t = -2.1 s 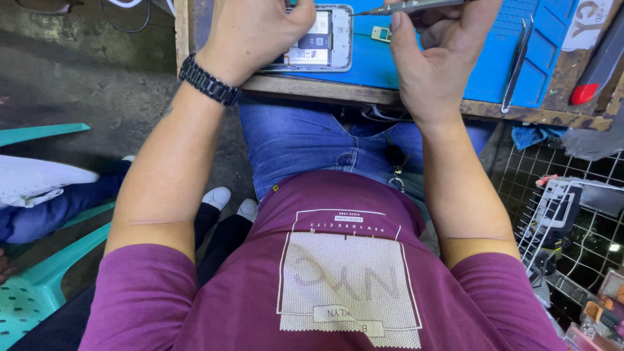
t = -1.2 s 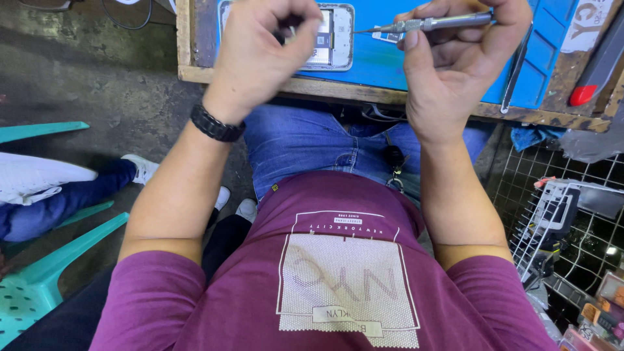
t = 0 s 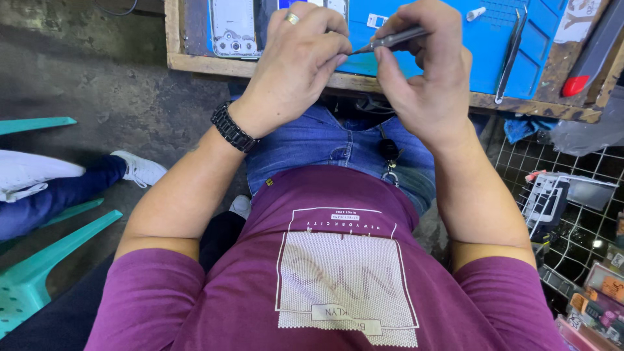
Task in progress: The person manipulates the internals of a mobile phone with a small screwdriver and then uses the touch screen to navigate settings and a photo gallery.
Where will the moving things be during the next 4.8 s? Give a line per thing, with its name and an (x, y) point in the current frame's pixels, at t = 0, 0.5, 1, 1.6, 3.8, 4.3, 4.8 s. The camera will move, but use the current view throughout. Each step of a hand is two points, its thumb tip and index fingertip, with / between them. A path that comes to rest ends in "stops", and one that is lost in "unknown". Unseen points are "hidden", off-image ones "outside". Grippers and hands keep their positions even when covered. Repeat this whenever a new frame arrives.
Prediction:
green smartphone with open back: (278, 23) (278, 23) (291, 26) (291, 26) (283, 28) stops
small silver screwdriver: (395, 40) (377, 46) (378, 45) hidden outside outside outside
left hand: (339, 61)/(347, 54) (324, 65)/(344, 58) (312, 62)/outside (313, 59)/outside (336, 10)/(335, 5) (338, 24)/(331, 13) (341, 26)/(348, 7)
right hand: (380, 47)/(406, 15) (371, 56)/(374, 40) (373, 56)/(403, 44) (365, 57)/(397, 46) (419, 12)/outside (407, 15)/outside (405, 12)/outside

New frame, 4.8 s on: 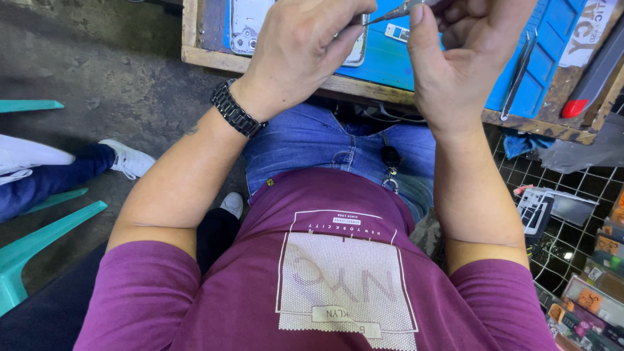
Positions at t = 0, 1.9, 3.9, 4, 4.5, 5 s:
green smartphone with open back: (297, 27) (310, 22) (303, 21) stops
small silver screwdriver: (409, 7) hidden (391, 22) outside (441, 5) (416, 10)
left hand: (355, 30)/(366, 12) (329, 61)/outside outside (337, 3)/(337, 1) (351, 28)/(355, 31) (350, 43)/(346, 44)
right hand: (417, 21)/outside (380, 45)/(389, 14) (401, 34)/(405, 20) (434, 18)/outside (421, 28)/outside (394, 33)/outside

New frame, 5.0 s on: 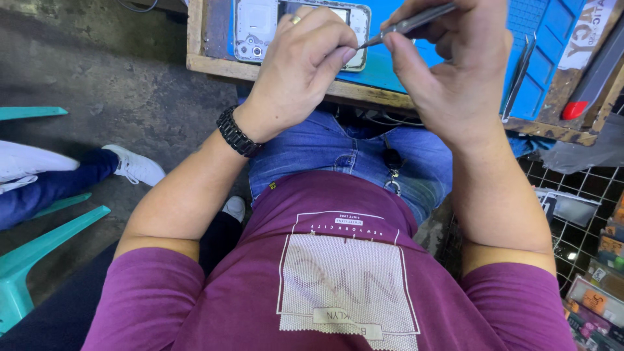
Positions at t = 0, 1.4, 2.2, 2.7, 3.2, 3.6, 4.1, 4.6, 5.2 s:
green smartphone with open back: (301, 32) (314, 32) (313, 32) (312, 32) (310, 37) (311, 42) (362, 27) (348, 13) (369, 19)
small silver screwdriver: (414, 22) hidden (368, 59) (373, 52) (436, 76) (468, 76) stops
left hand: (351, 52)/(347, 53) (317, 66)/(316, 7) unknown
right hand: (395, 43)/(431, 8) (361, 61)/(393, 50) (370, 61)/(394, 50) (372, 67)/(396, 47) (434, 84)/(442, 73) (361, 68)/(365, 34) (404, 83)/(412, 64) (402, 72)/(441, 19) (399, 43)/outside

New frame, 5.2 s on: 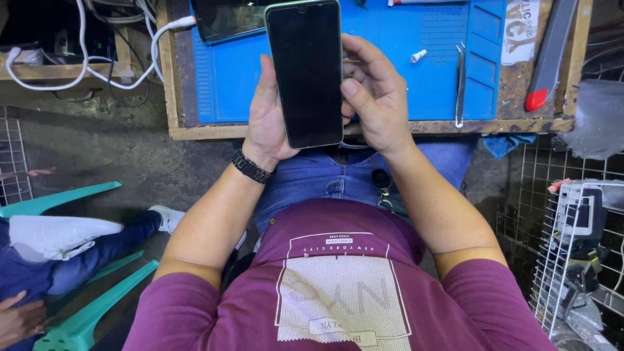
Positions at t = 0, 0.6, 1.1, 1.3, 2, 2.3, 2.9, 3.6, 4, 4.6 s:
green smartphone with open back: (307, 73) (301, 68) (310, 74) (310, 75) (313, 78) (311, 80) (320, 76) (323, 69) (318, 70) (299, 64)
left hand: (256, 57)/(332, 62) (252, 53)/(330, 69) (261, 52)/(337, 72) (262, 53)/(338, 74) (266, 53)/(340, 77) (266, 53)/(339, 78) (270, 54)/(340, 74) (273, 58)/(343, 67) (267, 58)/(337, 67) (250, 45)/(315, 57)
right hand: (343, 83)/(345, 35) (345, 91)/(340, 61) (352, 73)/(344, 70) (349, 75)/(344, 73) (353, 77)/(350, 76) (351, 86)/(348, 81) (360, 77)/(352, 71) (342, 64)/(383, 3) (369, 57)/(394, 19) (322, 118)/(320, 98)

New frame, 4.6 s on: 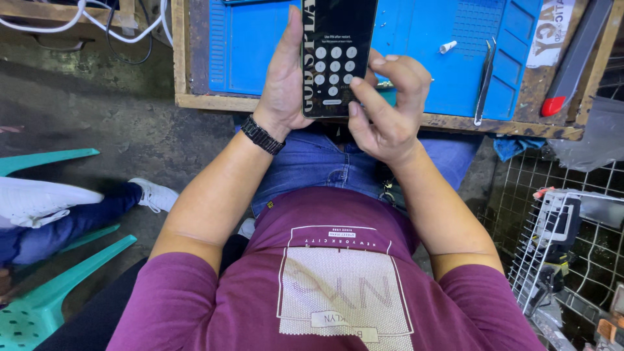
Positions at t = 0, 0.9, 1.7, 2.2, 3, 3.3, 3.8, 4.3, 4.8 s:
right hand: (350, 104)/(355, 82) (348, 106)/(354, 82) (349, 102)/(361, 75) (342, 95)/(354, 63) (349, 103)/(358, 79) (336, 101)/(345, 63) (324, 104)/(339, 58) (344, 107)/(353, 80) (351, 113)/(353, 96)

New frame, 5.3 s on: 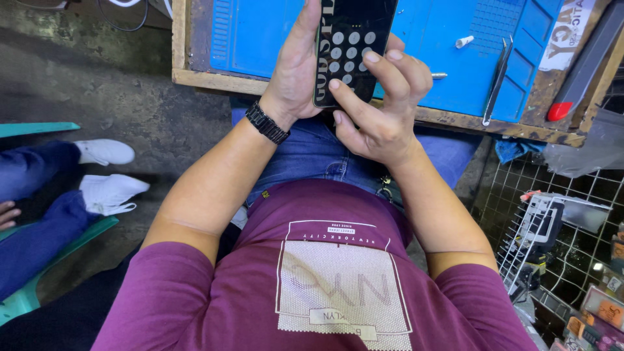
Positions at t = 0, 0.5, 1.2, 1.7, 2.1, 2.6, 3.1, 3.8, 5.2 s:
right hand: (334, 114)/(333, 89) (333, 116)/(334, 86) (344, 109)/(347, 84) (349, 101)/(360, 68) (345, 105)/(353, 72) (329, 102)/(349, 52) (351, 103)/(364, 71) (342, 113)/(348, 86) (369, 91)/(384, 63)

